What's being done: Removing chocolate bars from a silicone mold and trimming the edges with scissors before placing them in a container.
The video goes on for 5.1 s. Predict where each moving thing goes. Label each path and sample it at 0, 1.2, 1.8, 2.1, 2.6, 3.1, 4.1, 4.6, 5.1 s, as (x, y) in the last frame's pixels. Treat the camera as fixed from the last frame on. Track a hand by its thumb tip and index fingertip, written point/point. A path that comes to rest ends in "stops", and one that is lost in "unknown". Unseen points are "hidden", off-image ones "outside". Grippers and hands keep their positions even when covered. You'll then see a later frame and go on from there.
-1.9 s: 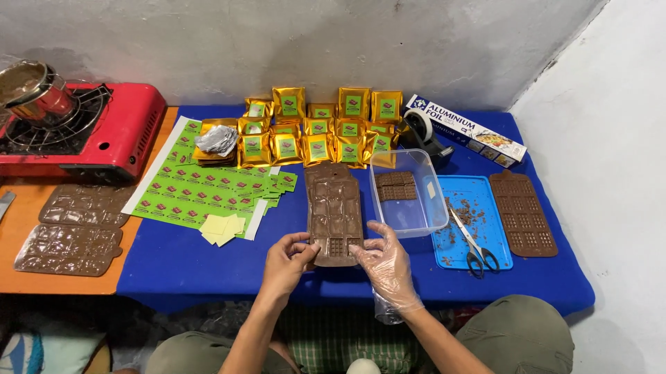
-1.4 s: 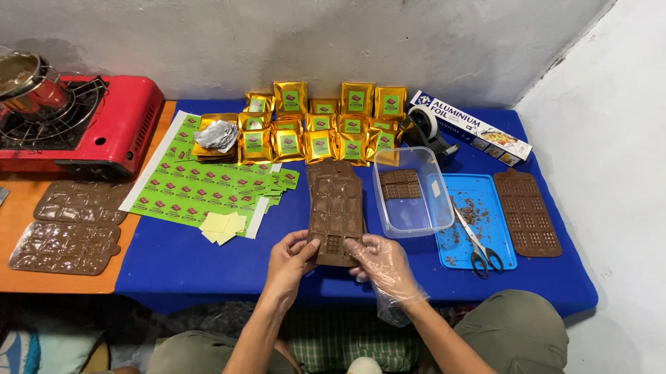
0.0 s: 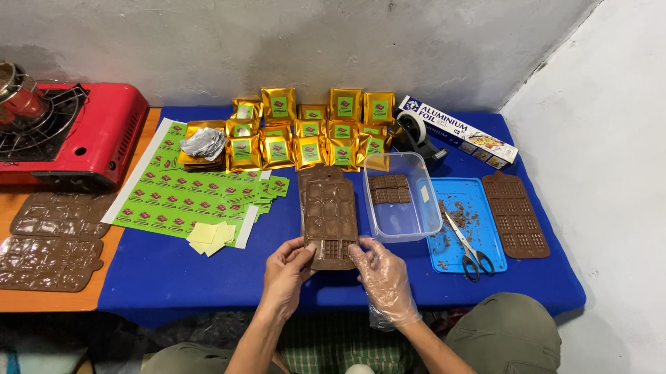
left hand: (312, 246)/(311, 239) (322, 252)/(315, 245) (323, 254)/(318, 240) (326, 265)/(317, 242) (325, 267)/(317, 243) (313, 250)/(317, 245) (312, 248)/(317, 247) (311, 240)/(317, 247) (321, 253)/(320, 243)
right hand: (352, 250)/(357, 240) (333, 254)/(334, 245) stops

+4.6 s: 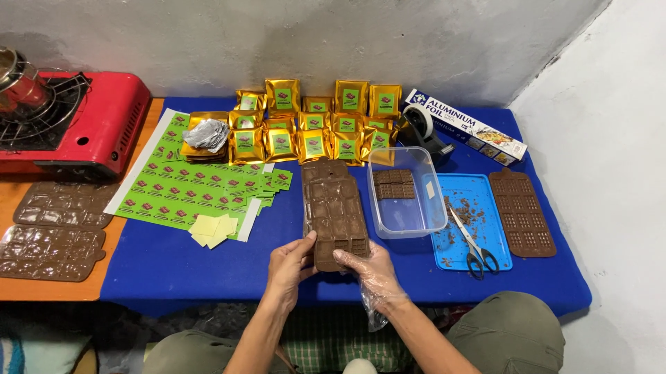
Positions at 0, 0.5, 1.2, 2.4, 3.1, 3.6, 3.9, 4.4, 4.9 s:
small chocolate bar: (325, 249) (326, 245) (325, 247) (325, 248) (324, 246) (324, 246) (324, 246) (326, 244) (341, 230)
left hand: (315, 234)/(321, 241) (325, 248)/(324, 238) (327, 265)/(320, 240) (313, 240)/(317, 239) stops
right hand: (334, 253)/(340, 240) (336, 251)/(341, 238) (336, 251)/(340, 238) (336, 252)/(341, 239) (342, 256)/(343, 257) (321, 257)/(327, 224) (317, 259)/(322, 226) (325, 255)/(323, 223) (332, 239)/(332, 219)

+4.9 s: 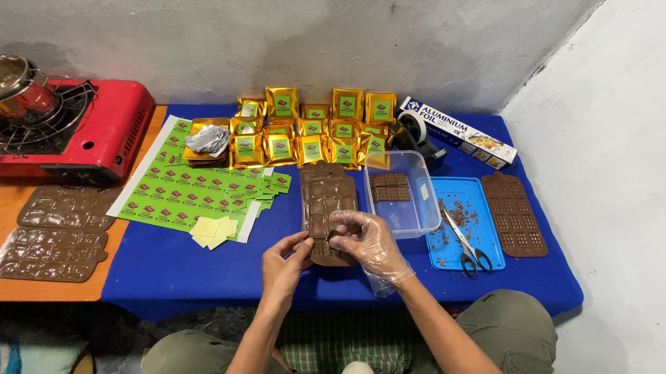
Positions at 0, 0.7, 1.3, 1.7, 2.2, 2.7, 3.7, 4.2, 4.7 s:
small chocolate bar: (337, 230) (393, 203) (439, 191) (426, 193) (440, 187) (443, 193) (451, 191) stops
black-handled scissors: (467, 246) (467, 246) (467, 246) (454, 232) (454, 249) (464, 245) (467, 234) (464, 234) (456, 239)
left hand: (310, 240)/(310, 233) (315, 230)/(311, 232) (441, 188)/(431, 183) (429, 194)/(425, 184) (444, 189)/(438, 181) (447, 194)/(441, 186) (450, 193)/(448, 184) stops
right hand: (329, 239)/(329, 220) (393, 206)/(393, 201) (450, 194)/(449, 193) (467, 234)/(469, 224) (467, 267)/(471, 251) (475, 257)/(481, 249) (472, 235)/(466, 228) (474, 235)/(463, 233) (461, 248)/(455, 236)

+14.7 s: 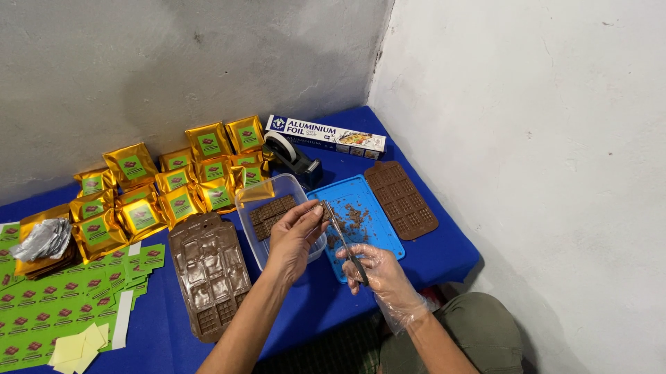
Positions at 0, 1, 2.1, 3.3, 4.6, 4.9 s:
black-handled scissors: (349, 250) (348, 250) (350, 251) (363, 241) stops
left hand: (318, 211)/(317, 203) (321, 211)/(319, 204) (324, 214)/(323, 206) (320, 223)/(312, 204) stops
right hand: (342, 269)/(337, 258) (340, 267)/(339, 258) (341, 267)/(341, 257) (358, 260)/(364, 245) (368, 260)/(368, 240) (373, 254)/(369, 241)

